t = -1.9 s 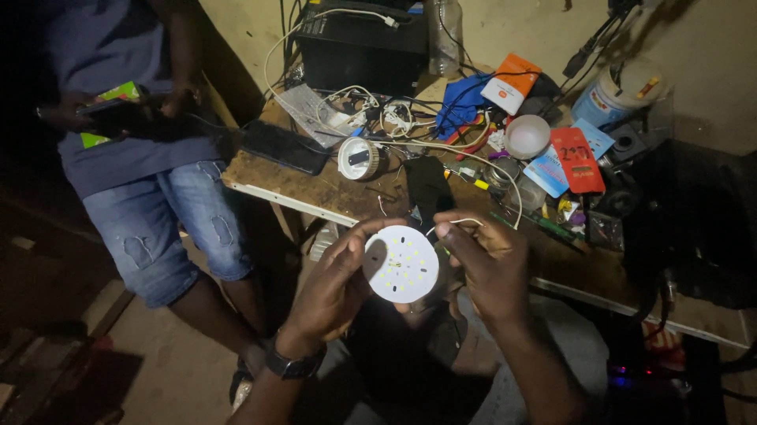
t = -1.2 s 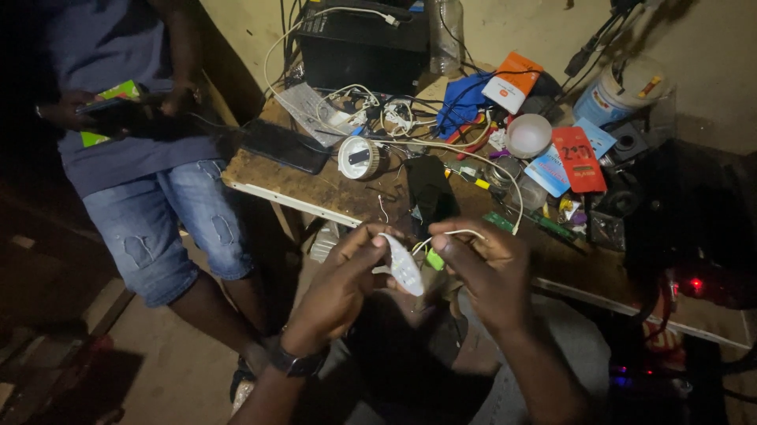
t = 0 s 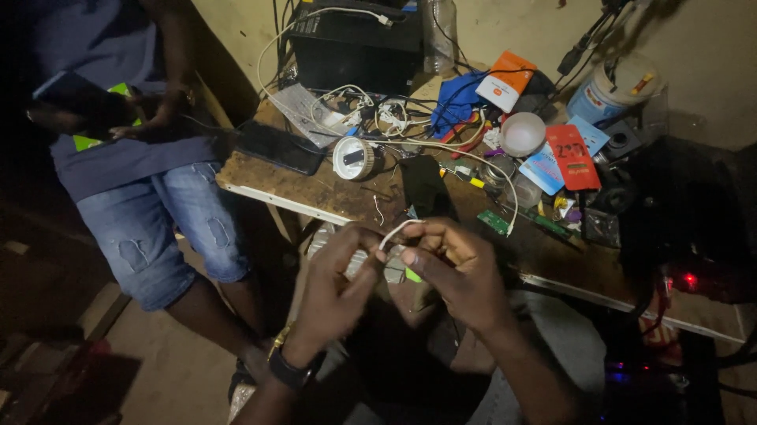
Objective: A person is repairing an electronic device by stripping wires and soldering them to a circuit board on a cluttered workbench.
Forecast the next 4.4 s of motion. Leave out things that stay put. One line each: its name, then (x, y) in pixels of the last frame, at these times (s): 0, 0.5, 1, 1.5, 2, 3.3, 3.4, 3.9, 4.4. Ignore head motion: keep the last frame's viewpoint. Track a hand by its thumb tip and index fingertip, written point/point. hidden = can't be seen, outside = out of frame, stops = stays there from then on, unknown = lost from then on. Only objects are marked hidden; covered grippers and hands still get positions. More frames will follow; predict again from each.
round white LED board with wires and green tab: (394, 264) (351, 267) (355, 269) (359, 270) (357, 269) (365, 261) (365, 261) (375, 270) (388, 285)
left hand: (383, 256)/(383, 256) (329, 231)/(335, 238) (341, 233)/(347, 238) (343, 233)/(350, 240) (345, 231)/(346, 240) (336, 236)/(338, 232) (337, 236)/(340, 229) (360, 239)/(370, 218) (382, 253)/(388, 240)
right hand: (399, 254)/(403, 228) (402, 251)/(397, 237) (374, 281)/(373, 272) (390, 272)/(388, 265) (414, 251)/(407, 243) (399, 261)/(398, 255) (402, 261)/(399, 257) (397, 263)/(396, 256) (393, 270)/(392, 265)

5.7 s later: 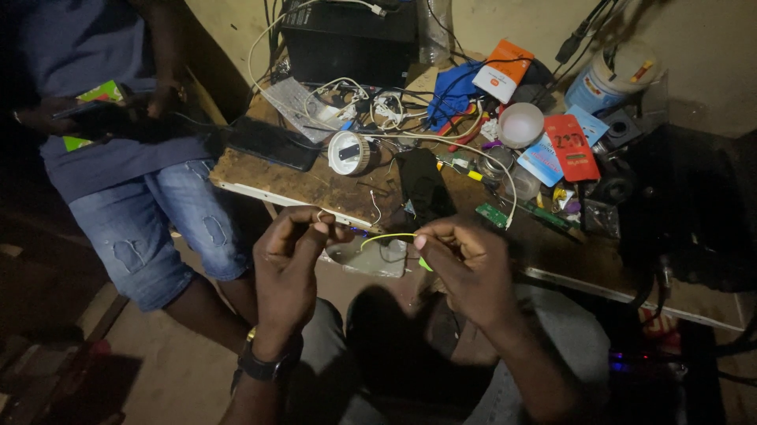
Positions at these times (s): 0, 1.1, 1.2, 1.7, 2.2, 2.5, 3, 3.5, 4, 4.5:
round white LED board with wires and green tab: (369, 255) (372, 271) (372, 271) (379, 277) (385, 282) (380, 280) (377, 261) stops
left hand: (327, 222)/(333, 220) (357, 242)/(366, 252) (357, 245)/(366, 254) (378, 253)/(384, 257) (388, 263)/(396, 271) (380, 254)/(387, 258) (371, 239)/(376, 258) (352, 229)/(363, 240) (356, 232)/(367, 239) (361, 234)/(370, 241)
right hand: (418, 235)/(417, 231) (403, 252)/(404, 245) (404, 253)/(401, 246) (404, 251)/(403, 245) (404, 253)/(403, 247) (404, 253)/(403, 244) (422, 238)/(415, 235) (420, 243)/(413, 239) (415, 246)/(410, 244) (415, 250)/(410, 246)

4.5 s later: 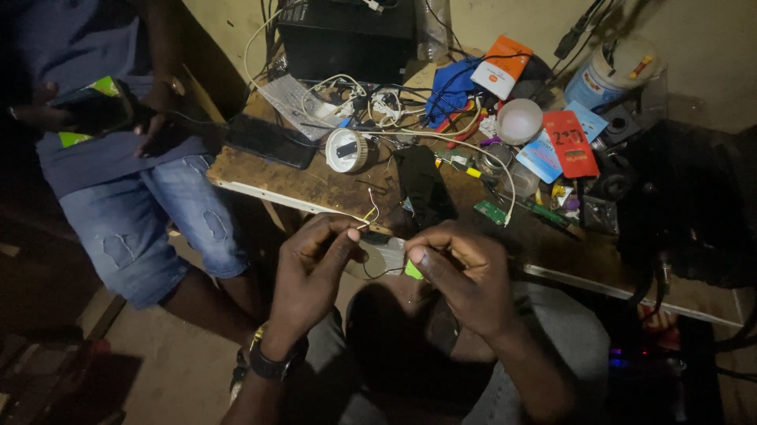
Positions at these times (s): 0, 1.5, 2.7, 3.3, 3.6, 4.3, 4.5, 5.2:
left hand: (358, 232)/(367, 238) (362, 236)/(372, 244) (357, 236)/(368, 239) (361, 238)/(368, 251) (364, 236)/(371, 248) (345, 226)/(356, 239) (344, 226)/(355, 238) (351, 227)/(362, 239)
right hand: (412, 248)/(408, 244) (431, 238)/(422, 233) (426, 241)/(416, 236) (432, 237)/(423, 231) (431, 237)/(422, 231) (452, 222)/(416, 226) (445, 225)/(415, 225) (414, 248)/(406, 250)

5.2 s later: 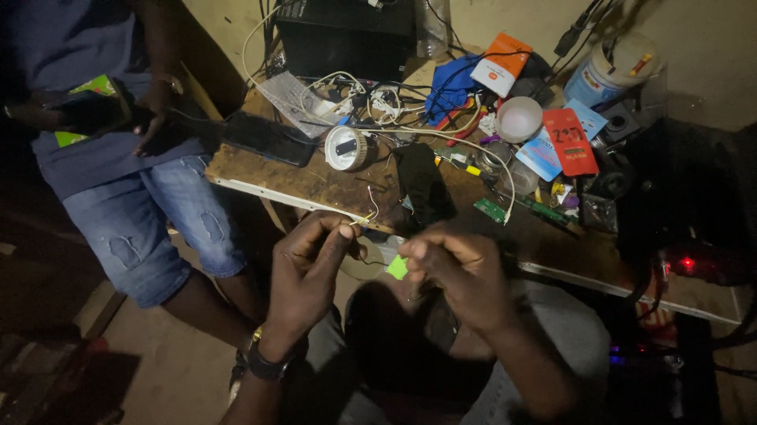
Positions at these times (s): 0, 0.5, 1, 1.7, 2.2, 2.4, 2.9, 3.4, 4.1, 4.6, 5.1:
round white LED board with wires and green tab: (369, 255) (374, 258) (380, 258) (383, 263) (386, 263) (385, 263) (384, 267) (377, 273) (380, 285) (379, 287) (382, 278)
left hand: (351, 225)/(362, 237) (365, 234)/(372, 243) (375, 239)/(381, 248) (381, 242)/(386, 246) (385, 243)/(392, 241) (388, 244)/(393, 243) (392, 249)/(391, 248) (384, 248)/(383, 252) (393, 253)/(391, 262) (390, 256)/(393, 263) (391, 259)/(389, 265)
right hand: (415, 246)/(406, 248) (382, 271)/(385, 251) (378, 265)/(382, 261) (393, 258)/(398, 261) (392, 258)/(395, 261) (391, 258)/(397, 261) (391, 258)/(396, 261) (383, 262)/(388, 261) (400, 254)/(387, 250) (401, 257)/(393, 248) (403, 254)/(395, 252)

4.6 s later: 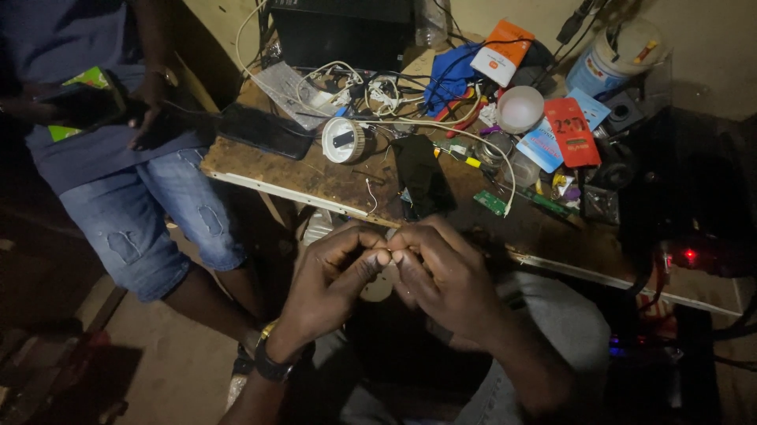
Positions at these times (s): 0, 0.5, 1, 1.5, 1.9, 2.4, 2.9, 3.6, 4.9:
round white LED board with wires and green tab: (377, 281) (380, 272) (385, 268) (379, 266) (373, 269) (372, 271) (375, 272) (404, 269) (417, 264)
left hand: (388, 249)/(391, 256) (389, 253)/(388, 259) (389, 250)/(388, 261) (382, 251)/(388, 263) (380, 248)/(384, 262) (378, 251)/(381, 260) (378, 255)/(383, 265) (407, 272)/(409, 274) (413, 266)/(418, 263)
right hand: (400, 250)/(391, 241) (401, 248)/(394, 245) (409, 248)/(401, 236) (398, 253)/(394, 244) (396, 249)/(392, 249) (386, 254)/(390, 249) (398, 254)/(393, 255) (420, 247)/(412, 237) (425, 267)/(423, 270)

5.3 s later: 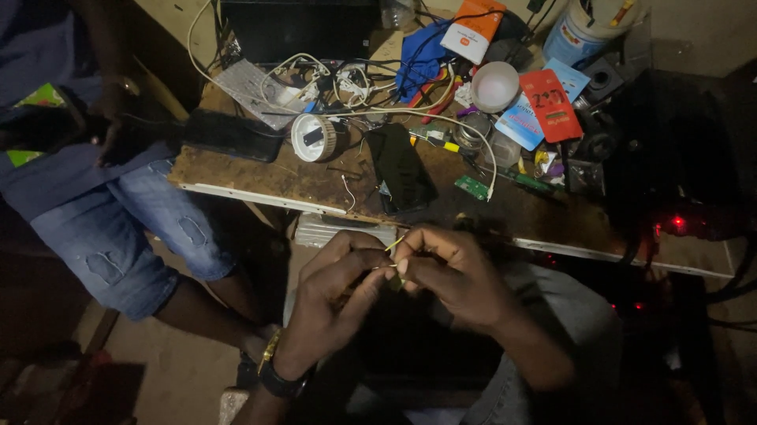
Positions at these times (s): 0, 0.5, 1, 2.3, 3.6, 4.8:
round white LED board with wires and green tab: (393, 267) (392, 265) (393, 265) (392, 267) (388, 267) (434, 262)
left hand: (383, 272)/(391, 269) (380, 269)/(389, 264) (386, 275)/(394, 265) (384, 277)/(391, 264) (383, 272)/(386, 268) (423, 264)/(430, 259)
right hand: (400, 263)/(401, 270) (403, 265)/(396, 262) (402, 268)/(401, 271) (402, 269)/(405, 269) (408, 270)/(397, 257) outside

